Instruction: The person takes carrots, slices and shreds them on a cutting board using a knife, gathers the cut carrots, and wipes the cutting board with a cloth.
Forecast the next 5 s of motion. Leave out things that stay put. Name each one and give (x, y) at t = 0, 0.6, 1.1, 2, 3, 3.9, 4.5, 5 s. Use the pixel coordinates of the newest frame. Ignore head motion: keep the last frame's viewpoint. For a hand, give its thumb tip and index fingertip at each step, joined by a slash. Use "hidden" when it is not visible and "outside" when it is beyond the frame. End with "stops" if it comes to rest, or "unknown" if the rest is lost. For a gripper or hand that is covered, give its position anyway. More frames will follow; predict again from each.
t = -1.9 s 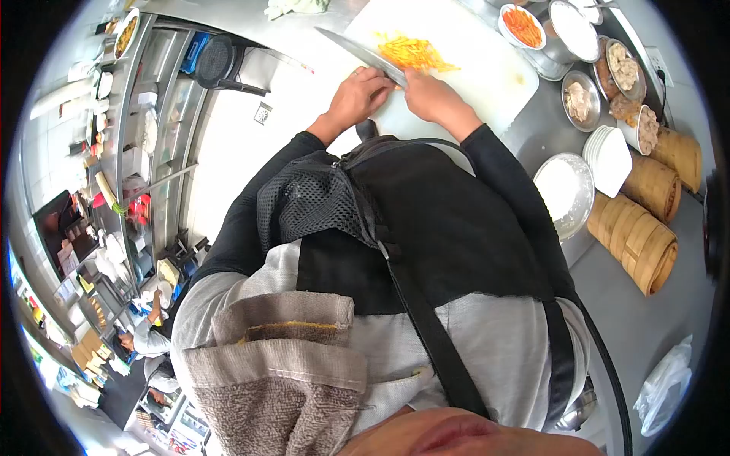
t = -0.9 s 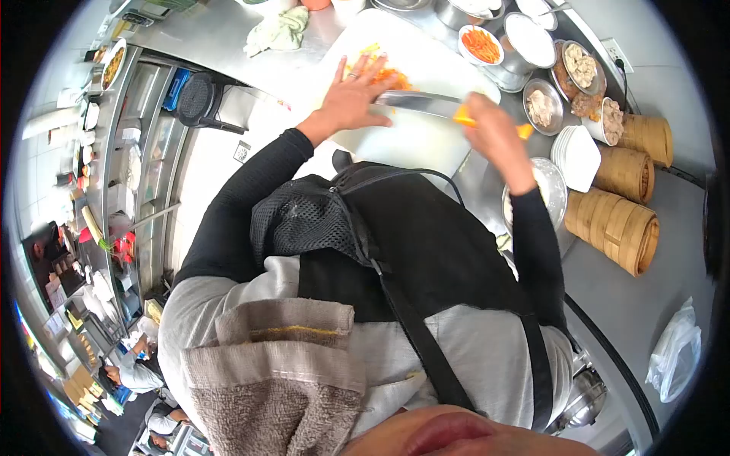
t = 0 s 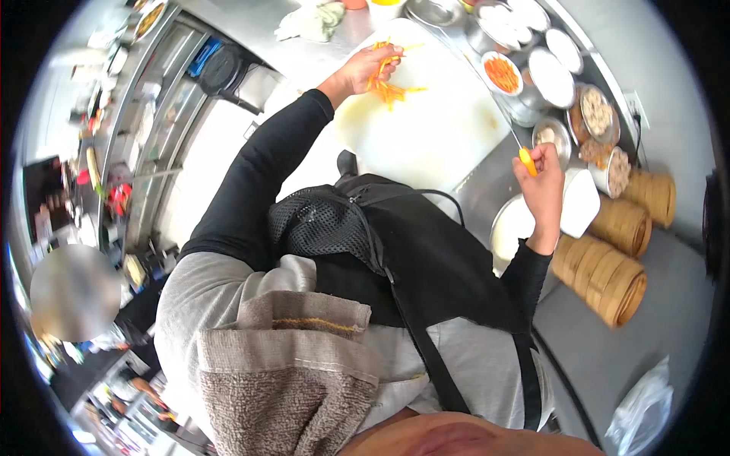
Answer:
kitchen knife with orange handle: (509, 128) (356, 74) (205, 163) (237, 150) (426, 147) (403, 140) (415, 152) (351, 174)
handful of shredded carrot: (384, 64) (190, 254) (226, 405) hidden hidden hidden hidden hidden
handful of shredded carrot: (394, 95) (394, 95) hidden hidden (395, 96) (338, 100) (342, 154) (313, 151)
left hand: (400, 50)/(400, 55) (165, 263)/(172, 261) (221, 399)/(225, 397) (166, 360)/(168, 357) (400, 115)/(386, 73) (320, 89)/(333, 81) (333, 139)/(345, 138) (299, 140)/(311, 135)
right hand: (519, 161)/(533, 158) (423, 104)/(430, 91) (246, 157)/(236, 147) (264, 161)/(257, 146) (438, 185)/(446, 175) (411, 166)/(413, 145) (430, 200)/(432, 183) (387, 194)/(380, 179)

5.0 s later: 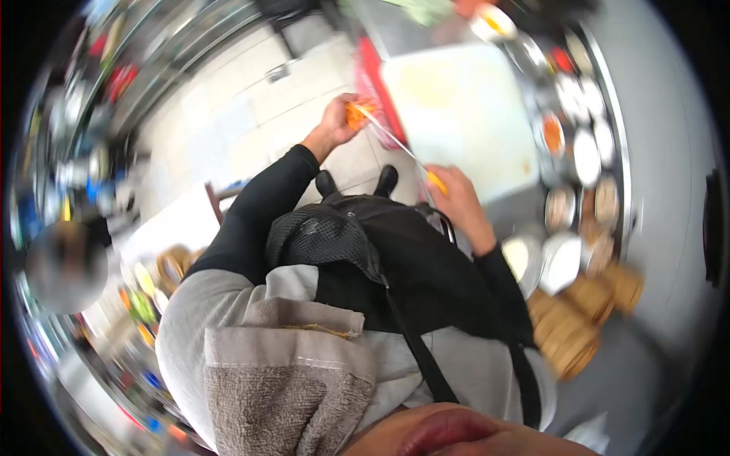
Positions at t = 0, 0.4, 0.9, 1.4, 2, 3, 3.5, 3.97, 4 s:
kitchen knife with orange handle: (405, 149) (307, 89) (181, 137) (180, 108) (211, 78) (473, 130) (462, 127) (445, 106) (445, 106)
handful of shredded carrot: (359, 113) (146, 272) (158, 349) hidden hidden hidden hidden hidden hidden
thick peeled carrot piece: (126, 301) (126, 301) (126, 301) (129, 293) (103, 311) (435, 85) stops
left hand: (356, 96)/(369, 97) (135, 279)/(133, 269) (152, 346)/(155, 349) (123, 294)/(127, 296) (100, 310)/(105, 314) (428, 91)/(431, 80) (431, 93)/(436, 83) (429, 91)/(432, 77) (428, 91)/(432, 76)
right hand: (431, 183)/(430, 167) (360, 106)/(360, 90) (225, 123)/(227, 112) (222, 108)/(224, 100) (257, 90)/(260, 87) (473, 177)/(478, 177) (469, 178)/(470, 174) (443, 140)/(449, 140) (441, 137)/(447, 137)

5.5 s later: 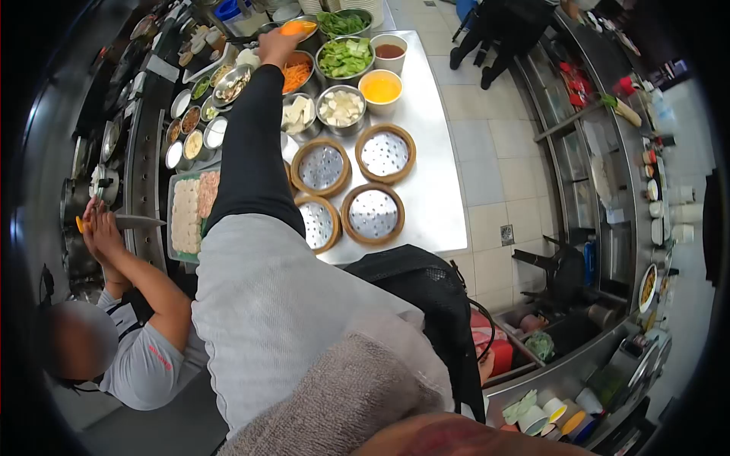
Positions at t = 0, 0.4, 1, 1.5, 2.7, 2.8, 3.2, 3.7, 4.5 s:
kitchen knife with orange handle: hidden hidden hidden outside outside outside outside (476, 441) hidden
light green cloth: (519, 408) (519, 408) (519, 408) (519, 408) (449, 445) (456, 424) (521, 400) (557, 359) (493, 418)
left hand: (302, 36)/(284, 30) (286, 27)/(274, 30) (310, 15)/(302, 11) outside (452, 442)/(453, 449) (463, 422)/(460, 431) (529, 403)/(523, 407) (567, 362)/(564, 362) (512, 284)/(515, 271)
right hand: (478, 351)/(483, 345) (497, 322)/(501, 320) (504, 324)/(507, 323) (496, 370)/(497, 374) outside outside (498, 434)/(500, 434) (448, 442)/(449, 446) (494, 434)/(494, 435)

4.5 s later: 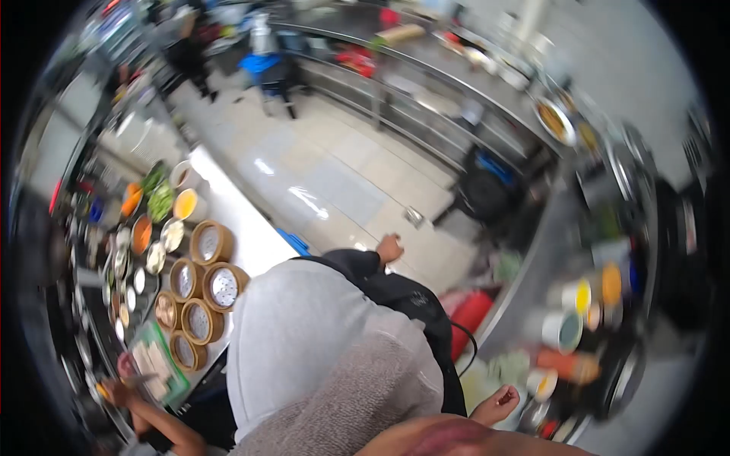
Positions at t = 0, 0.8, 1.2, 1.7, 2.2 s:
left hand: (403, 249)/(398, 238) (331, 206)/(321, 205) (343, 168)/(337, 166) (372, 118)/(370, 118) (451, 154)/(453, 153)
right hand: (505, 383)/(510, 383) (465, 214)/(469, 214) (468, 162)/(466, 158) (467, 189)/(469, 195) (580, 254)/(584, 263)

